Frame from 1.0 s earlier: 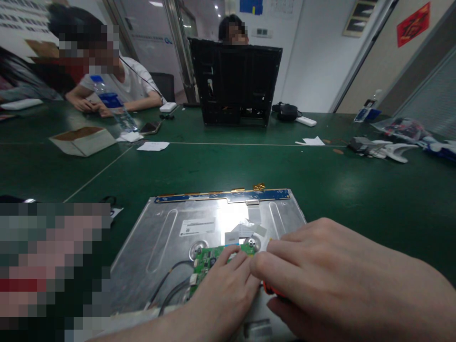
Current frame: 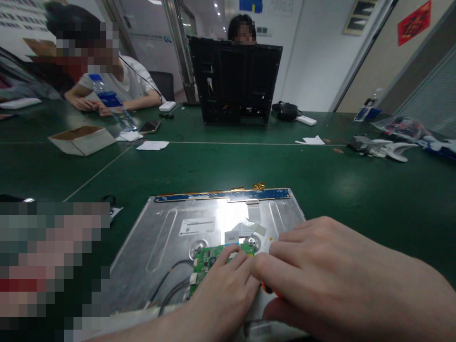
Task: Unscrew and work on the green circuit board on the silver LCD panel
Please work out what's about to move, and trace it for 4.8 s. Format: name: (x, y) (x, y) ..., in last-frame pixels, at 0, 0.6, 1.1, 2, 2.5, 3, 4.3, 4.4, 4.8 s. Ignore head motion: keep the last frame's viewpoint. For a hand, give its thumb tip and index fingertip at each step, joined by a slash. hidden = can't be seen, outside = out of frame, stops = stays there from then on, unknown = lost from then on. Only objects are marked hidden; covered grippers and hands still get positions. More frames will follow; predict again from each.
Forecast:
silver LCD panel: (217, 256) (217, 256) (217, 256) (206, 304) (207, 304) (236, 292) (384, 282) (385, 279) (407, 264)
orange-handled screwdriver: (268, 287) (271, 288) (278, 284) (321, 279) (318, 311) (341, 299) (405, 254) (408, 250) (422, 222)
left hand: (256, 283)/(264, 280) (245, 277)/(263, 279) (255, 286)/(261, 280) (112, 321)/(129, 271) outside/(113, 292) unknown
right hand: (270, 287)/(272, 293) (275, 293)/(272, 298) (280, 287)/(284, 294) (315, 284)/(302, 275) (311, 311)/(297, 277) (332, 304)/(327, 277) (387, 258)/(384, 243) (391, 256)/(389, 241) (404, 228)/(404, 218)

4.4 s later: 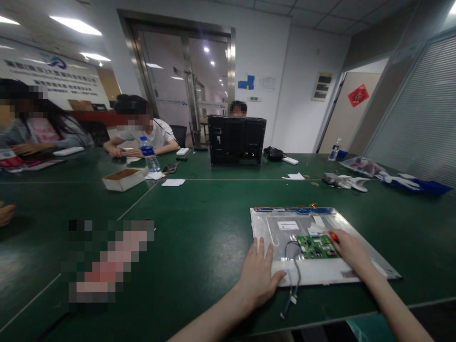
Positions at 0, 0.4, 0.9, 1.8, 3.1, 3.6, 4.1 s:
silver LCD panel: (313, 244) (326, 239) (334, 232) (340, 230) (338, 223) (323, 226) (310, 229)
orange-handled screwdriver: (333, 237) (342, 222) (328, 223) (348, 236) (303, 229) (294, 231) (286, 233)
left hand: (285, 271)/(271, 245) (303, 263)/(284, 239) (319, 253)/(298, 232) (312, 258)/(304, 237) (300, 263)/(286, 239) (265, 313)/(262, 278) (233, 313)/(236, 281)
right hand: (326, 240)/(326, 233) (334, 226)/(336, 221) (317, 228)/(316, 223) (335, 239)/(334, 237) (300, 234)/(304, 229) unknown

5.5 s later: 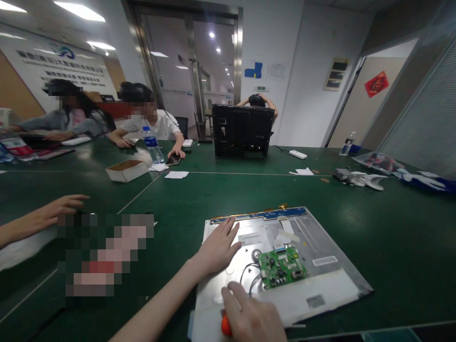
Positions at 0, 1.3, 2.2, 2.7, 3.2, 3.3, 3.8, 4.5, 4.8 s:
silver LCD panel: (274, 266) (260, 267) stops
orange-handled screwdriver: hidden (312, 271) (304, 240) (300, 226) (277, 229) (273, 229) (248, 232) (272, 230) (281, 232)
left hand: (241, 243)/(239, 225) (234, 239)/(239, 233) (238, 244)/(242, 251) (233, 250)/(238, 245) (236, 248)/(243, 247) (238, 248)/(243, 251) (234, 262)/(235, 267) (235, 261)/(240, 264) (242, 239)/(242, 242)

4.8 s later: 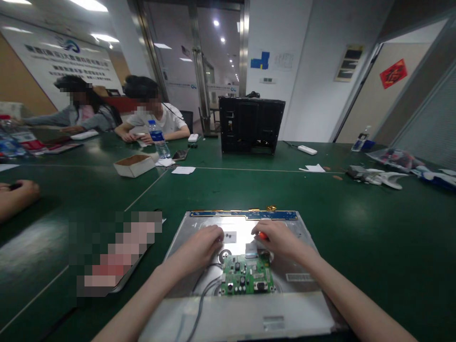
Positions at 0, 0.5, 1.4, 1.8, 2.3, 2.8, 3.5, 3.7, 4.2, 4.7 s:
green circuit board: (247, 275) (247, 275) (247, 275) (246, 273) (247, 273) (244, 250) (249, 271) stops
orange-handled screwdriver: (262, 237) (268, 240) (275, 250) (270, 264) (271, 255) (274, 246) stops
left hand: (220, 244)/(220, 247) (221, 248)/(222, 244) (223, 244)/(223, 243) (222, 260)/(228, 253) (225, 260)/(233, 258) (228, 256)/(222, 261) (228, 257)/(233, 256) stops
right hand: (253, 243)/(250, 233) (258, 246)/(257, 237) (277, 263)/(265, 252) (272, 269)/(256, 260) (275, 266)/(258, 256) (264, 255)/(265, 248) (272, 257)/(265, 256) (275, 261)/(262, 253) (272, 264)/(264, 253) (269, 271)/(263, 252)

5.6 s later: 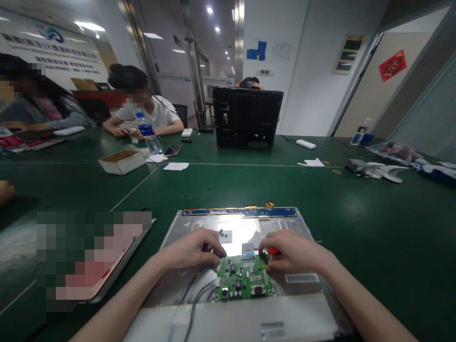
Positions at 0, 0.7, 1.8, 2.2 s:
orange-handled screwdriver: (273, 251) (289, 228) stops
left hand: (221, 263)/(226, 263) (213, 224)/(216, 217) (215, 223)/(216, 210) (215, 222)/(216, 209)
right hand: (268, 270)/(260, 255) (281, 230)/(283, 219) unknown

